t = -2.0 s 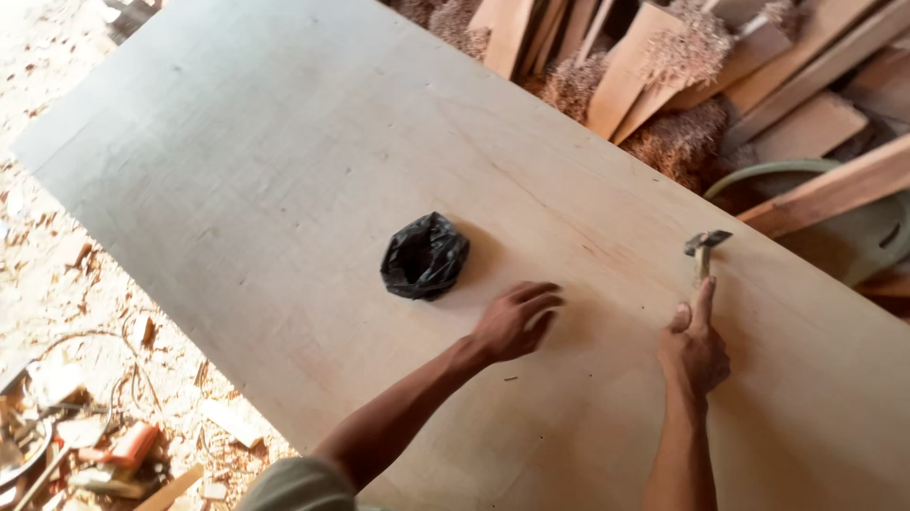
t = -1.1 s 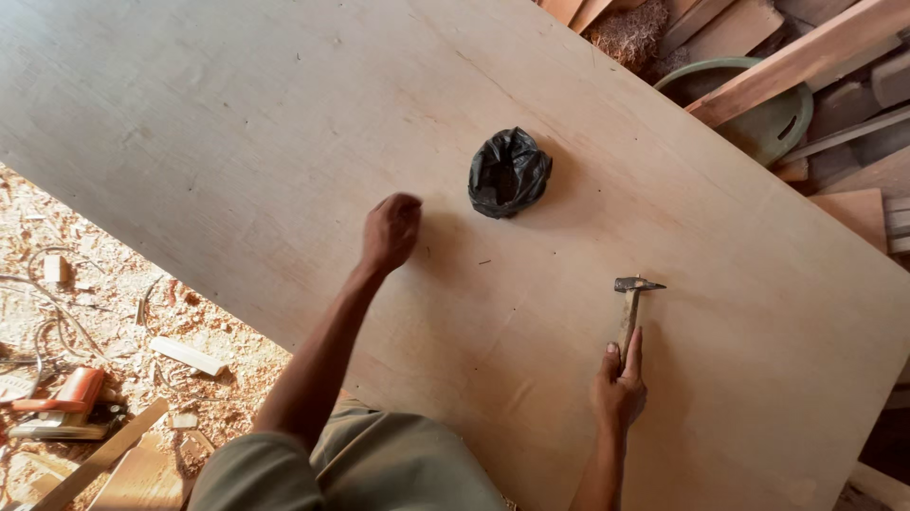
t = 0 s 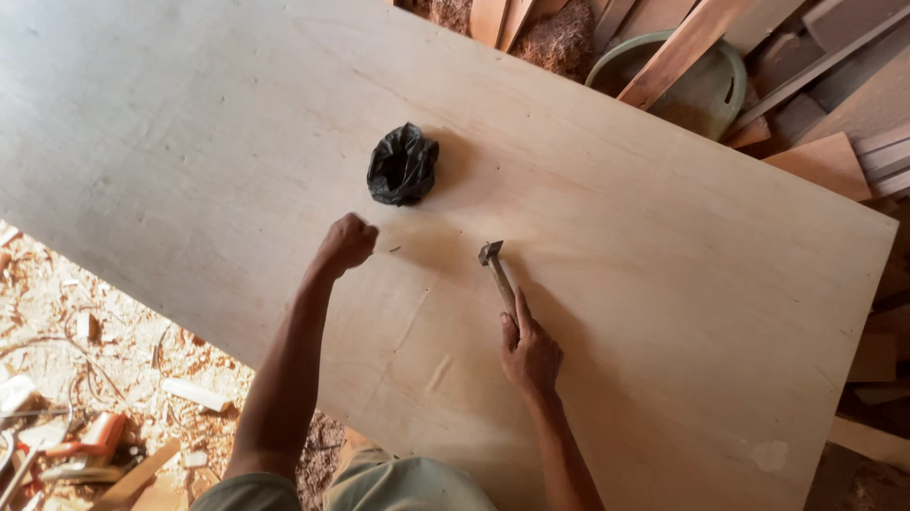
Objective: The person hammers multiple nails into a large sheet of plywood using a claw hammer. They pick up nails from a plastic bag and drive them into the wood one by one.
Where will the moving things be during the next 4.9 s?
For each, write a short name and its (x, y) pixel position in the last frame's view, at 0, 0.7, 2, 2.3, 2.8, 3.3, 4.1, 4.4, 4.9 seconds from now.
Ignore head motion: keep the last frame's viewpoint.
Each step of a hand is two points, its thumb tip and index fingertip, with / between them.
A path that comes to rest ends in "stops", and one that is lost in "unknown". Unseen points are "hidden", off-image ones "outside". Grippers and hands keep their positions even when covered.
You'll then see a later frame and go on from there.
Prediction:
hammer with wooden handle: (499, 273) (498, 272) (602, 260) (619, 194) (635, 66) (628, 37) (623, 44) (627, 43) (617, 79)
small nail: (394, 248) (391, 247) (575, 73) (581, 70) (588, 67) (587, 69) hidden hidden hidden
left hand: (370, 229)/(366, 242) (386, 245)/(385, 243) (577, 68)/(578, 69) (584, 68)/(585, 67) (590, 68)/(591, 62) (586, 69)/(583, 45) (566, 68)/(571, 28) (565, 72)/(573, 28) (572, 72)/(583, 39)
right hand: (505, 317)/(521, 288) (506, 316)/(521, 288) (596, 302)/(616, 286) (612, 238)/(623, 231) (633, 114)/(652, 92) (623, 91)/(646, 61) (618, 102)/(640, 70) (618, 103)/(643, 65) (613, 132)/(630, 97)

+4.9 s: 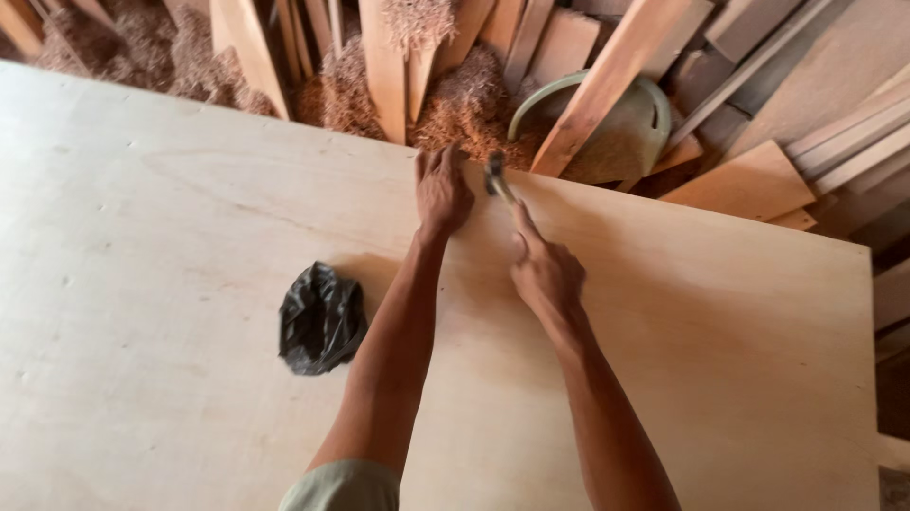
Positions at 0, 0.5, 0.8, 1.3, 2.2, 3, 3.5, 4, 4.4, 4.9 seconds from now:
hammer with wooden handle: (503, 187) (559, 299) (558, 303) (556, 313) (599, 323) (704, 371) (701, 353) (697, 333) (630, 225) (577, 181)
black plastic bag of nails: (321, 319) (321, 319) (340, 329) (387, 367) (357, 369) stops
small nail: hidden hidden hidden hidden hidden (553, 385) (520, 197) (554, 183) stops
left hand: (459, 175)/(459, 140) (426, 318)/(430, 306) (324, 321)/(327, 305) (389, 377)/(385, 357) (416, 394)/(427, 388) (548, 377)/(541, 371) (518, 194)/(519, 192) (552, 180)/(552, 179) (550, 184)/(550, 176) (546, 180)/(541, 161)
right hand: (517, 242)/(523, 201) (564, 354)/(576, 320) (565, 355)/(574, 322) (560, 362)/(572, 332) (595, 378)/(611, 351) (690, 427)/(698, 398) (691, 410)/(703, 383) (685, 389)/(695, 366) (628, 275)/(645, 252) (586, 233)/(598, 208)

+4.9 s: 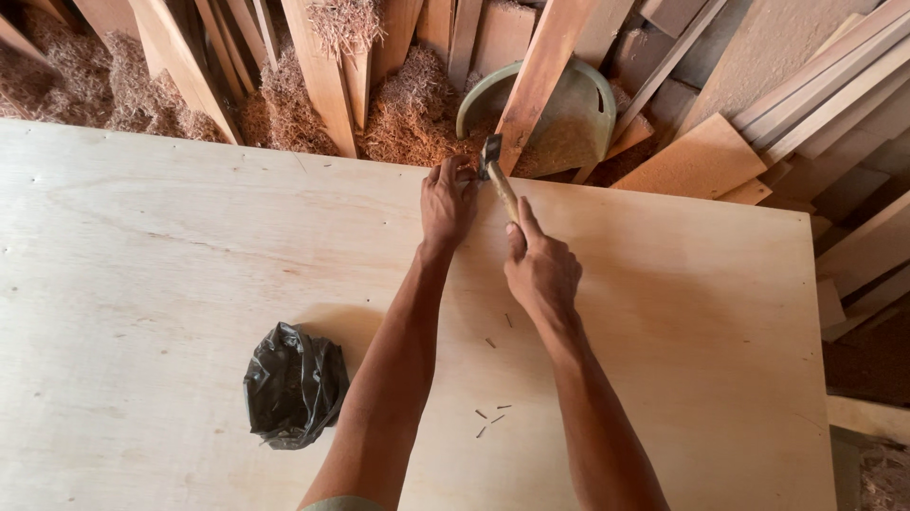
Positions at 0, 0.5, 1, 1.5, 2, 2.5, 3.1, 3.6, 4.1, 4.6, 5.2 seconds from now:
hammer with wooden handle: (499, 177) (494, 181) (502, 167) (501, 186) (657, 293) (658, 292) (667, 294) (649, 254) (607, 192) (601, 187) (593, 184)
small nail: (476, 180) hidden hidden hidden (467, 201) (467, 201) hidden hidden hidden hidden hidden
small nail: (508, 319) (508, 319) (508, 319) (508, 319) (508, 319) (507, 321) (572, 194) (567, 195) (568, 194) (457, 218) (457, 218)
left hand: (474, 178)/(466, 158) (456, 185)/(439, 145) (453, 177)/(453, 150) (458, 171)/(459, 152) (474, 309)/(477, 312) (506, 325)/(510, 322) (568, 197)/(571, 188) (564, 198)/(566, 188) (559, 192)/(554, 178) (540, 189)/(535, 150) (533, 189)/(532, 157)
right hand: (512, 233)/(525, 205) (511, 239)/(523, 203) (510, 227)/(529, 186) (517, 232)/(525, 193) (652, 346)/(672, 314) (656, 346)/(674, 316) (663, 348)/(683, 319) (646, 309)/(668, 280) (611, 247)/(625, 212) (607, 249)/(622, 213) (598, 250)/(615, 212)

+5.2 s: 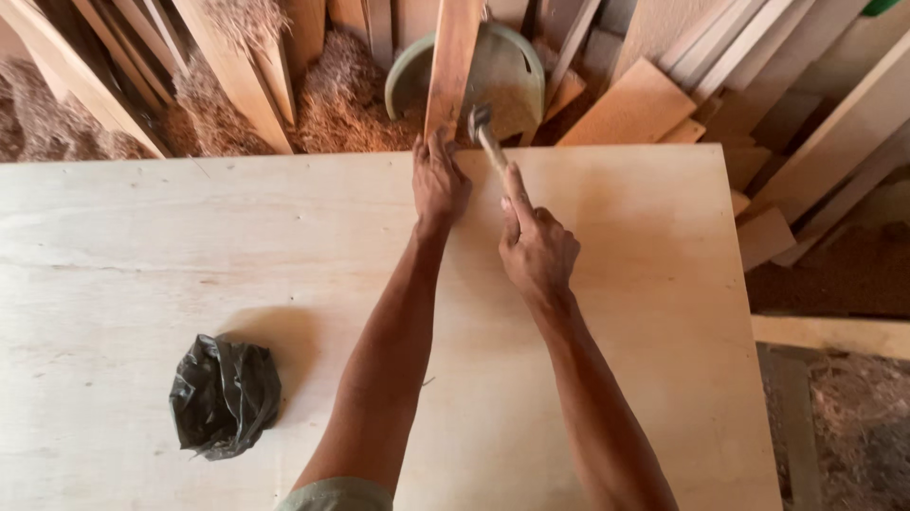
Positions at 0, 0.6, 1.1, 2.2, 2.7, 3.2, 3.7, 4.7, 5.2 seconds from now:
hammer with wooden handle: (489, 142) (565, 222) (625, 299) (625, 310) (628, 314) (633, 302) (627, 297) (592, 197) (566, 167)
small nail: hidden hidden (344, 344) hidden (359, 332) (519, 204) (527, 165) (540, 168) (543, 170)
left hand: (449, 159)/(441, 127) (441, 159)/(442, 135) (349, 336)/(344, 329) (373, 315)/(375, 307) (352, 328)/(356, 324) (512, 203)/(514, 195) (520, 164)/(516, 161) (538, 170)/(536, 147) (536, 169)/(528, 146)
right hand: (506, 208)/(514, 167) (580, 281)/(587, 243) (627, 354)/(644, 325) (628, 367)/(645, 338) (630, 370)/(649, 338) (638, 360)/(657, 328) (632, 353)/(649, 320) (594, 255)/(613, 228) (577, 225)/(587, 195)

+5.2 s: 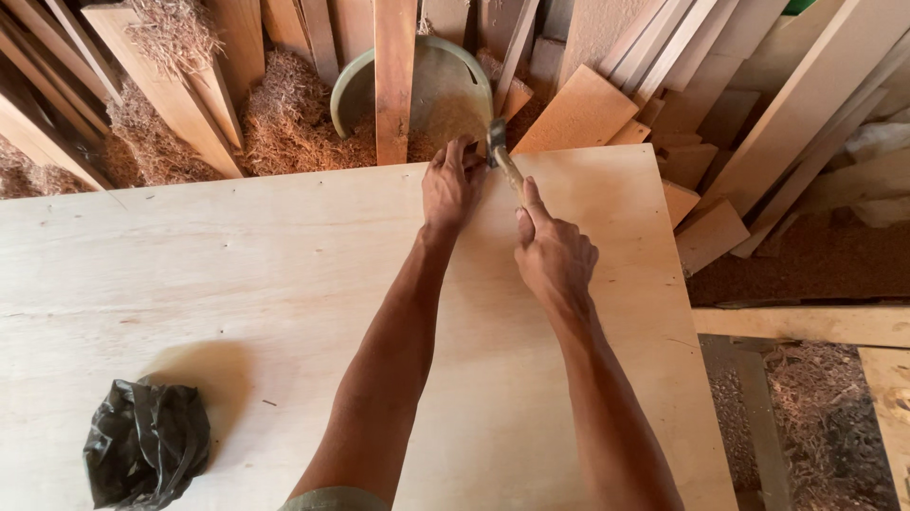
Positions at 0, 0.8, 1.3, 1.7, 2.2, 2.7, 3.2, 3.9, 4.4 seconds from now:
hammer with wooden handle: (505, 159) (512, 141) (499, 171) (504, 152) (510, 183) (585, 352) (593, 377) (588, 372) (583, 363)
small nail: hidden hidden hidden hidden hidden hidden hidden (334, 421) (533, 184)
left hand: (479, 162)/(468, 139) (458, 164)/(448, 125) (458, 163)/(454, 131) (458, 162)/(454, 135) (464, 158)/(459, 140) (415, 270)/(418, 246) (303, 460)/(298, 451) (330, 421)/(333, 413) (529, 194)/(536, 176)
right hand: (521, 218)/(530, 185) (522, 209)/(537, 170) (517, 235)/(523, 198) (519, 217)/(528, 178) (531, 245)/(534, 203) (584, 412)/(604, 382) (592, 431)/(613, 404) (588, 434)/(606, 401) (584, 427)/(604, 390)

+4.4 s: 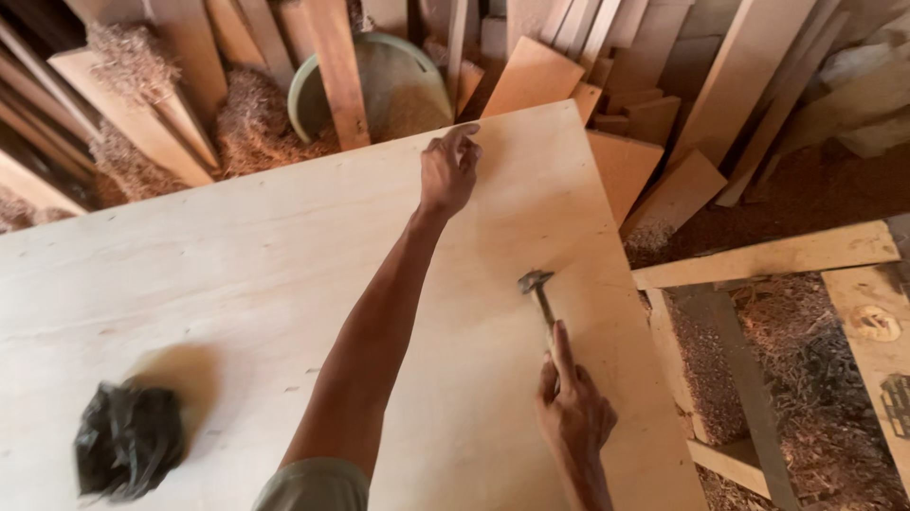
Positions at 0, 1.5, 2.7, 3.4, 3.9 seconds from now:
hammer with wooden handle: (542, 301) (542, 132) (523, 89) (512, 134) (532, 181)
small nail: (475, 138) (490, 124) hidden hidden hidden
left hand: (472, 148)/(475, 129) (487, 126)/(490, 119) (469, 136)/(460, 103) (470, 135)/(462, 112) (488, 139)/(482, 134)
right hand: (549, 362)/(563, 323) (538, 192)/(561, 164) (534, 161)/(548, 123) (523, 188)/(531, 154) (548, 238)/(558, 199)

